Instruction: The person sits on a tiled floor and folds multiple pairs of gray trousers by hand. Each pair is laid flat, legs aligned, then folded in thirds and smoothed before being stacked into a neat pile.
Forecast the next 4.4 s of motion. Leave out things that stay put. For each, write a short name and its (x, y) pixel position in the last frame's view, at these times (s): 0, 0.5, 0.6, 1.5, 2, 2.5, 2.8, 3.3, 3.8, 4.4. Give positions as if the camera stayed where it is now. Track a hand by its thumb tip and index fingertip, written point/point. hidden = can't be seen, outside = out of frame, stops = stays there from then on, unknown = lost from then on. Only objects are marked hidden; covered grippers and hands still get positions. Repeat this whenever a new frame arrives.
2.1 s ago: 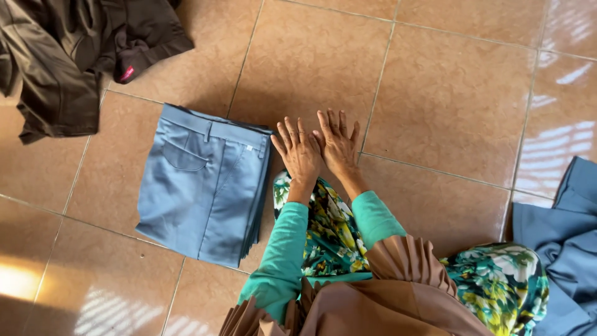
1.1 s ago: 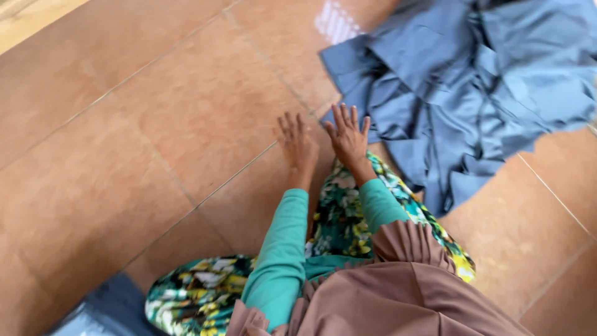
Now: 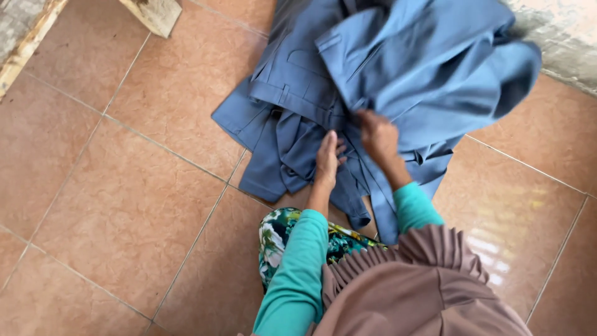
blue-gray trousers: (429, 70) (342, 129) (335, 127) (322, 138) (298, 157) (291, 173) (282, 177) (282, 179) (298, 159) (193, 235)
left hand: (332, 133)/(332, 132) (225, 156)/(227, 156) (211, 168)/(210, 167) (225, 180)/(221, 173) (176, 188)/(176, 181) (206, 223)/(182, 227) (202, 215)/(183, 206) (167, 234)/(170, 227) (220, 211)/(230, 215) (140, 335)/outside
right hand: (363, 122)/(357, 113) (278, 169)/(268, 148) (266, 165)/(252, 143) (251, 124)/(238, 129) (224, 137)/(192, 124) (214, 212)/(198, 218) (200, 214)/(198, 223) (233, 241)/(214, 223) (254, 220)/(229, 214) (200, 300)/(173, 306)

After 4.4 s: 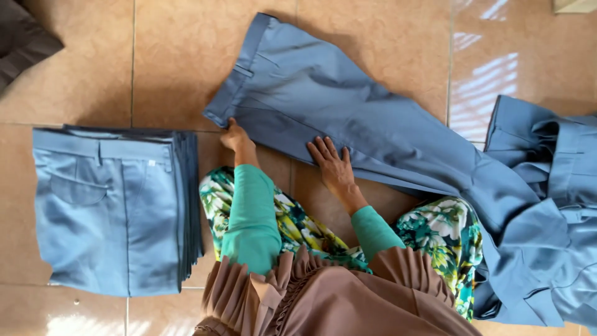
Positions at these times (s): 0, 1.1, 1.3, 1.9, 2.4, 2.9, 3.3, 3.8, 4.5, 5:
blue-gray trousers: (382, 131) (304, 104) (296, 108) (298, 111) (302, 112) (302, 115) (302, 115) (291, 122) (287, 114) (287, 115)
left hand: (232, 119)/(227, 122) (184, 108)/(198, 113) (209, 111)/(193, 124) (279, 150)/(270, 152) (275, 144)/(266, 146) (276, 151)/(273, 145) (323, 138)/(328, 126) (321, 85)/(318, 73) (334, 91)/(331, 76) (336, 104)/(334, 82)
right hand: (326, 166)/(309, 144) (358, 166)/(345, 141) (353, 172)/(336, 148) (378, 154)/(399, 129) (417, 187)/(423, 186) (440, 190)/(447, 193) (437, 184)/(456, 176) (441, 164)/(456, 170) (419, 120)/(437, 108) (430, 120)/(443, 105)

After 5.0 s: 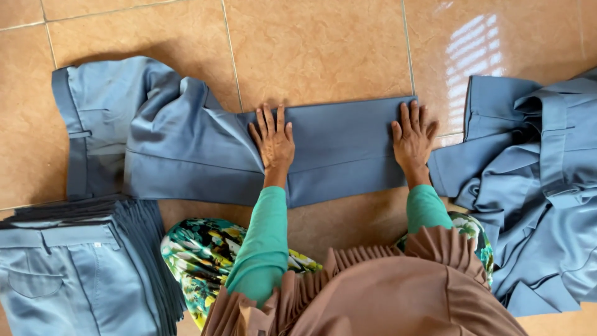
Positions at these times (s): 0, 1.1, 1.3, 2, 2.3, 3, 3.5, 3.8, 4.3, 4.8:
blue-gray trousers: (238, 149) (245, 153) (246, 153) (303, 151) (322, 153) (274, 135) (269, 135) (265, 139) (271, 138) (273, 135)
left hand: (289, 124)/(281, 103) (312, 155)/(300, 138) (303, 154)/(291, 138) (363, 165)/(354, 149) (414, 178)/(409, 165) (286, 154)/(280, 152) (327, 144)/(324, 124) (292, 126)/(285, 106) (309, 156)/(304, 137) (301, 187)/(281, 168)
right hand: (393, 122)/(405, 103) (389, 144)/(394, 126) (403, 142)/(426, 121) (495, 174)/(500, 148) (445, 171)/(455, 148) (331, 154)/(334, 145) (332, 142)/(339, 124) (399, 130)/(416, 113) (386, 156)/(404, 140) (400, 171)/(405, 158)

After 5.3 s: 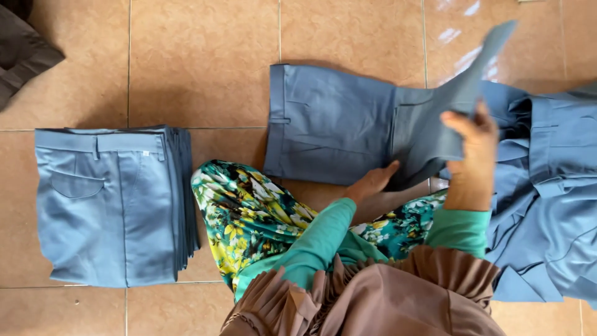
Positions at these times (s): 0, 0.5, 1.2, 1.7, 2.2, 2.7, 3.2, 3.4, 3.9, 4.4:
blue-gray trousers: (387, 126) (347, 130) (335, 130) (336, 131) (333, 132) (336, 127) (335, 131) (340, 130) (308, 141) (321, 129)
left hand: (399, 161)/(391, 180) (305, 142)/(296, 137) (310, 147)/(306, 122) (309, 138)/(296, 123) (308, 101)/(305, 82) (334, 141)/(330, 123) (288, 149)/(269, 133) (297, 152)/(270, 142) (308, 136)/(283, 130) (343, 153)/(337, 144)
right hand: (445, 116)/(456, 96) (353, 145)/(357, 132) (350, 148)/(355, 134) (375, 135)/(387, 120) (373, 99)/(386, 83) (339, 146)/(350, 128) (374, 153)/(386, 134) (345, 193)/(357, 158) (342, 183)/(356, 192) (357, 166)/(366, 160)

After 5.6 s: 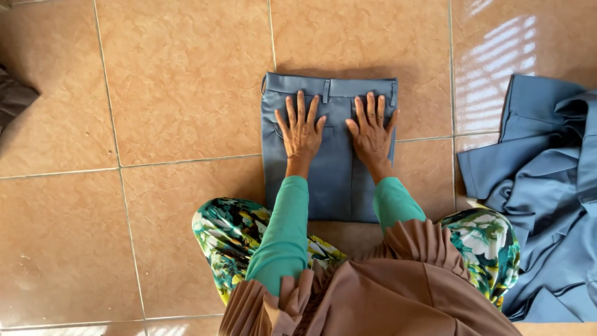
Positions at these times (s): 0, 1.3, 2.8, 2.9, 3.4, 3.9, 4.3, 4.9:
blue-gray trousers: (328, 147) (326, 153) (142, 232) (135, 237) (124, 249) (140, 229) stops
left hand: (326, 117)/(317, 96) (319, 207)/(317, 201) (164, 281)/(148, 299) (164, 281)/(131, 310) (167, 236)/(142, 239) (178, 200)/(150, 200) (234, 162)/(207, 149) (436, 162)/(426, 132)
right hand: (346, 119)/(358, 96) (369, 109)/(370, 102) (187, 177)/(199, 154) (185, 177)/(194, 155) (165, 227)/(153, 203) (196, 183)/(191, 157) (272, 153)/(281, 128) (453, 171)/(474, 159)

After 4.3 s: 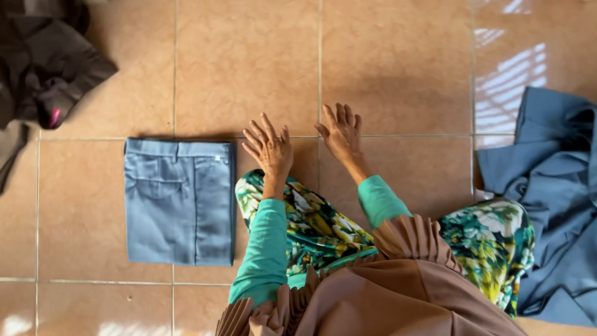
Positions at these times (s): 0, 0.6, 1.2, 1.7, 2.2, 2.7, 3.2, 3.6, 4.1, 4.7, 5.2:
blue-gray trousers: hidden outside outside outside outside outside (574, 152) (557, 141) (519, 135) (528, 108) (465, 124)
left hand: (284, 127)/(262, 115) (462, 145)/(453, 119) (574, 216)/(565, 203) (477, 141)/(470, 137) outside (520, 98)/(517, 95) (371, 108)/(352, 111) (381, 105)/(358, 85) (352, 118)/(317, 109) (377, 79)/(348, 64) (313, 105)/(284, 95)
right hand: (315, 125)/(325, 105) (478, 153)/(497, 144) outside (497, 177)/(496, 163) outside outside (394, 140)/(396, 118) (427, 143)/(428, 130) (433, 157)/(423, 156) (482, 123)/(482, 125) (389, 158)/(383, 151)

